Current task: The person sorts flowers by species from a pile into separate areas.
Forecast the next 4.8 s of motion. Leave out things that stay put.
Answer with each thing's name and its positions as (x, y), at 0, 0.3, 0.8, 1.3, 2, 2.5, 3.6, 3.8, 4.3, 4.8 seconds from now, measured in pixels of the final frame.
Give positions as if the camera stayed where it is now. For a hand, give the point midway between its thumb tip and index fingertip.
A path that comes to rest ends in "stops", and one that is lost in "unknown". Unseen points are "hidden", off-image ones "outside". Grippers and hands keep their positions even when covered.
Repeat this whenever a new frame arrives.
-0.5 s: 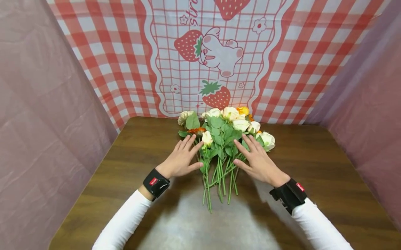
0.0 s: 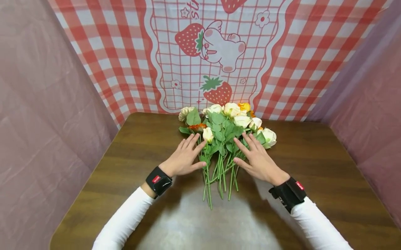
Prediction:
pile of mixed artificial flowers: (222, 139) (222, 139) (222, 139) (224, 135) (223, 136) (216, 136) (189, 138) (186, 138) (178, 138) (168, 138)
cream white rose: (268, 138) (268, 138) (268, 138) (268, 138) (265, 137) (258, 136) (230, 134) (227, 134) (218, 133) (210, 132)
pale pink rose with brown stem: (256, 124) (256, 124) (256, 124) (256, 124) (254, 123) (248, 121) (219, 121) (216, 121) (208, 120) (198, 119)
cream white rose: (242, 121) (242, 121) (242, 121) (242, 121) (241, 123) (234, 122) (206, 123) (203, 123) (195, 122) (185, 122)
yellow-orange rose: (244, 108) (244, 108) (244, 108) (244, 108) (245, 108) (240, 109) (215, 110) (211, 111) (203, 111) (196, 111)
right hand: (239, 149) (242, 150) (257, 155) (260, 158) (258, 160) (256, 162) (249, 164) (250, 164) (247, 163) (244, 163)

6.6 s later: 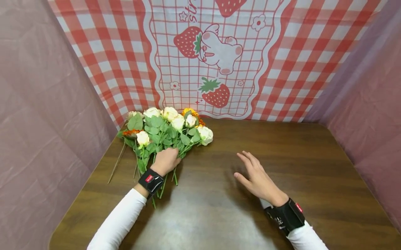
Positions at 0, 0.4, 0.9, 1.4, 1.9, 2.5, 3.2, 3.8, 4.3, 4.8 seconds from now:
cream white rose: (205, 135) (206, 135) (206, 136) (204, 124) (207, 112) (212, 113) (243, 100) (298, 103) (297, 128) (295, 134)
left hand: (183, 157) (182, 158) (175, 161) (176, 157) (187, 151) (217, 161) (196, 151) (185, 148) stops
right hand: (240, 164) (239, 164) (238, 165) (237, 165) (228, 165) (216, 169) (238, 159) (295, 155) (308, 170) (309, 176)

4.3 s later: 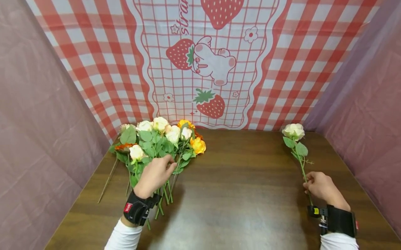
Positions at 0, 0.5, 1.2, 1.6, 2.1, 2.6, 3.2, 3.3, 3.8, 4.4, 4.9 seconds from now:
pale pink rose with brown stem: (186, 133) (186, 133) (186, 133) (186, 133) (186, 132) (188, 109) (211, 117) (221, 123) (241, 128) (280, 133) (276, 139)
left hand: (180, 163) (179, 163) (176, 173) (179, 181) (175, 178) (183, 168) (210, 184) (215, 187) (217, 189) (201, 174) (198, 172)
right hand: (307, 181) (308, 187) (305, 182) (293, 171) (283, 169) (268, 170) (222, 182) (219, 183) (234, 174) (290, 174) (296, 180)

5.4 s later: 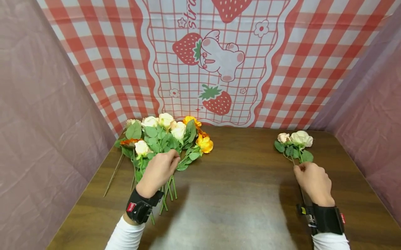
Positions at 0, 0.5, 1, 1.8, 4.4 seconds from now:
orange rose: (204, 144) (204, 144) (204, 144) (203, 146) (236, 139)
left hand: (184, 158) (178, 165) (173, 170) (176, 170) unknown
right hand: (299, 168) (255, 171) (239, 180) (238, 181) (222, 190)

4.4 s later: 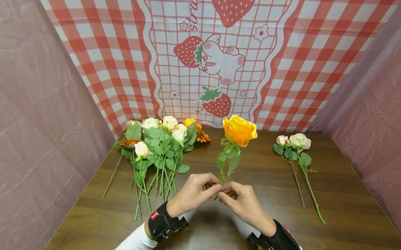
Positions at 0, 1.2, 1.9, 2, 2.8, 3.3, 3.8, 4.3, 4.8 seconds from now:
orange rose: (237, 140) (299, 130) (293, 137) stops
cream white rose: (179, 133) (179, 133) (179, 133) (179, 133) (179, 133) (178, 131) (193, 121) (216, 116) (235, 125)
right hand: (223, 191) (307, 180) (306, 182) (306, 176) (283, 164) (276, 166) (268, 169) (227, 187) (220, 194)

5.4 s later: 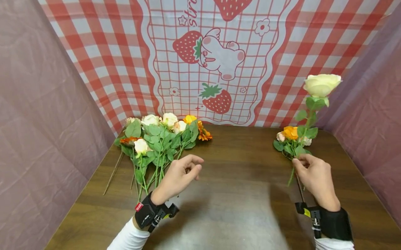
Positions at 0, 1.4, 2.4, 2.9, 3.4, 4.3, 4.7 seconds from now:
cream white rose: (318, 97) hidden (304, 127) stops
yellow-orange rose: (190, 120) (190, 120) (190, 120) (192, 121) (191, 98) (255, 102) (281, 122)
left hand: (206, 164) (194, 162) (176, 173) (180, 174) (183, 169) (226, 187) (215, 175)

